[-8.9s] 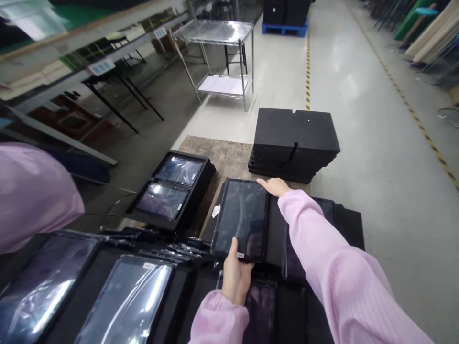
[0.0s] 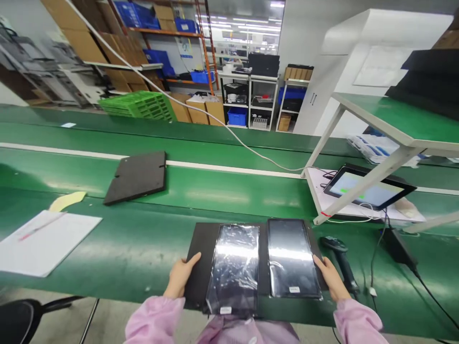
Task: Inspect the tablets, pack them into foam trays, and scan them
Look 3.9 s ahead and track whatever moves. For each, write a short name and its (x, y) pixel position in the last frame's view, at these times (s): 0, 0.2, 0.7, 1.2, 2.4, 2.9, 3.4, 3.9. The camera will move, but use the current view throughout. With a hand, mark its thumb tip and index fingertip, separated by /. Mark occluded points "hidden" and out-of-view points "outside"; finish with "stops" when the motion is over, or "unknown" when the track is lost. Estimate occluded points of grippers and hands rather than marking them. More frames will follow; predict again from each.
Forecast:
stack of black foam trays with tablets: (255, 263) (252, 252) (244, 251) (246, 256) (252, 253) (250, 255) (249, 254) (245, 256)
black handheld barcode scanner: (340, 260) (340, 260) (340, 256) (340, 304) (266, 326) (253, 340) (249, 343) (320, 343)
right hand: (312, 254)/(316, 261) (305, 240)/(307, 243) (335, 246)/(335, 249) (332, 299)/(329, 277) (256, 328)/(268, 292) outside/(258, 304) outside/(256, 315) (310, 342)/(321, 310)

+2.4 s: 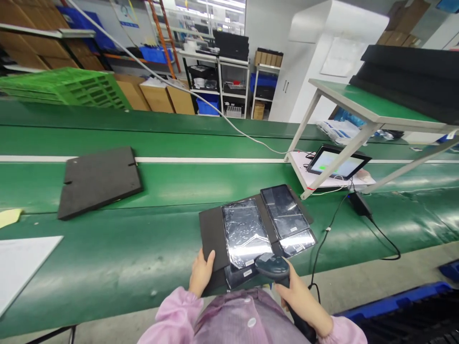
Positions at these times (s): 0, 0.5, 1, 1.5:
black handheld barcode scanner: (283, 283) (274, 297) (270, 301) (322, 282)
right hand: (277, 285)/(279, 258) (268, 302)/(272, 270) (266, 311)/(271, 279) (316, 283)/(319, 260)

